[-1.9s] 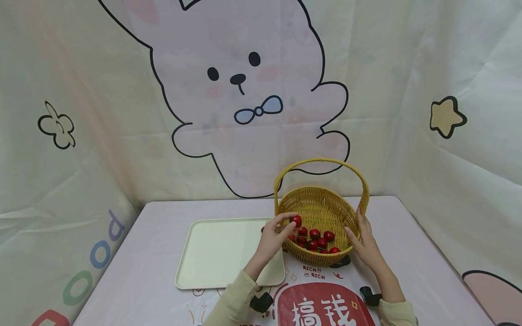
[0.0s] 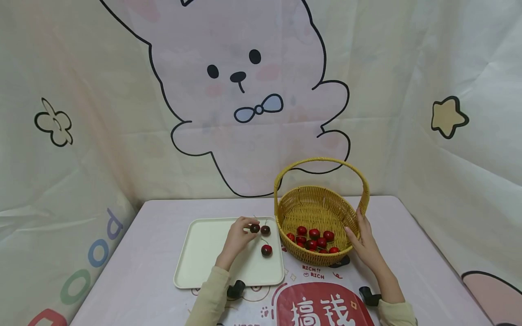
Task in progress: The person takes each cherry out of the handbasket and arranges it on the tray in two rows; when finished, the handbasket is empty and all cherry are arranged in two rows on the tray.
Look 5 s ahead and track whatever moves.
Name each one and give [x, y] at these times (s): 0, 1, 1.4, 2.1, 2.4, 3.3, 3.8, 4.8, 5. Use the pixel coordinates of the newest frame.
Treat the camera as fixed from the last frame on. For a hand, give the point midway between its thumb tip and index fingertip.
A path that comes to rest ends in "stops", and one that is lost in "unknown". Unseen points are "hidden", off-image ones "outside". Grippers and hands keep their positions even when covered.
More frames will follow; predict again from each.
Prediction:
left hand: [261, 230] [258, 232] [258, 231] [260, 231] [260, 230] [285, 223] [321, 234] [340, 247] [340, 250]

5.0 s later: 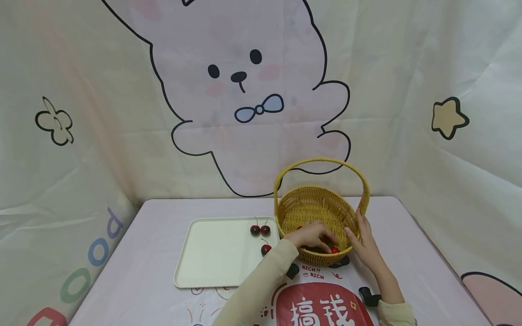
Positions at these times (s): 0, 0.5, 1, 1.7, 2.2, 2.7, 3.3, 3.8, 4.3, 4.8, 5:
bright red cherry: [334, 251] [335, 250] [336, 248] [330, 235] [323, 231] [315, 233] [304, 237] [293, 238] [276, 236] [262, 238] [259, 239]
left hand: [340, 250] [340, 252] [341, 248] [336, 237] [330, 233] [324, 235] [313, 239] [301, 241] [283, 239] [268, 240] [266, 242]

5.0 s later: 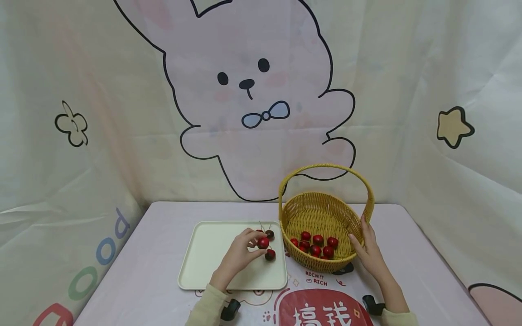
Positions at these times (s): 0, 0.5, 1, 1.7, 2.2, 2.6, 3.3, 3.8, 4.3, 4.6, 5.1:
bright red cherry: [263, 243] [259, 249] [258, 252] stops
left hand: [270, 245] [264, 251] [262, 257] [264, 256] [264, 255] [263, 255] [263, 256] [264, 256] [263, 253] [264, 250] [270, 246]

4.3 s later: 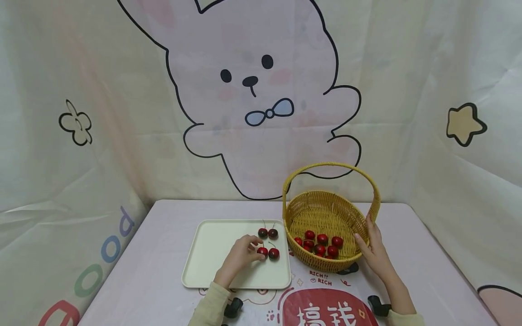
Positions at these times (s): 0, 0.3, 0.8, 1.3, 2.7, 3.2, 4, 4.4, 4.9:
left hand: [267, 252] [268, 249] [273, 245] [297, 244] [338, 237] [342, 240] [344, 243] [344, 241] [344, 238]

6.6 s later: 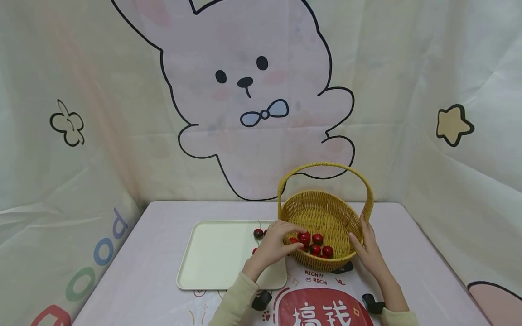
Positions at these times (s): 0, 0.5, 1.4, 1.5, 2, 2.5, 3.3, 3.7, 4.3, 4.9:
red cherry: [303, 237] [290, 234] [264, 227] [261, 227] [251, 229] stops
left hand: [309, 240] [295, 236] [268, 230] [265, 230] [255, 231] [251, 232] [251, 233] [252, 231] [252, 231] [255, 228]

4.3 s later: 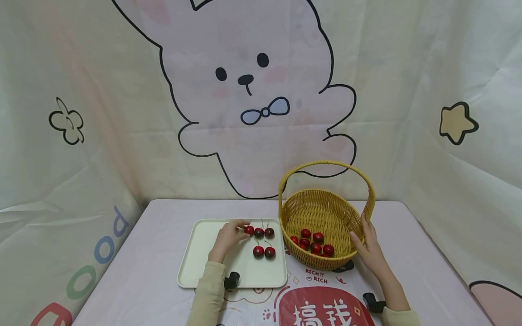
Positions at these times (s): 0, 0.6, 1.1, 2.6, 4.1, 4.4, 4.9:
red cherry: [328, 251] [328, 251] [328, 251] [328, 251] [331, 245] [331, 241] [327, 237]
left hand: [252, 230] [255, 227] [274, 227] [333, 244] [339, 246] [340, 242] [335, 239]

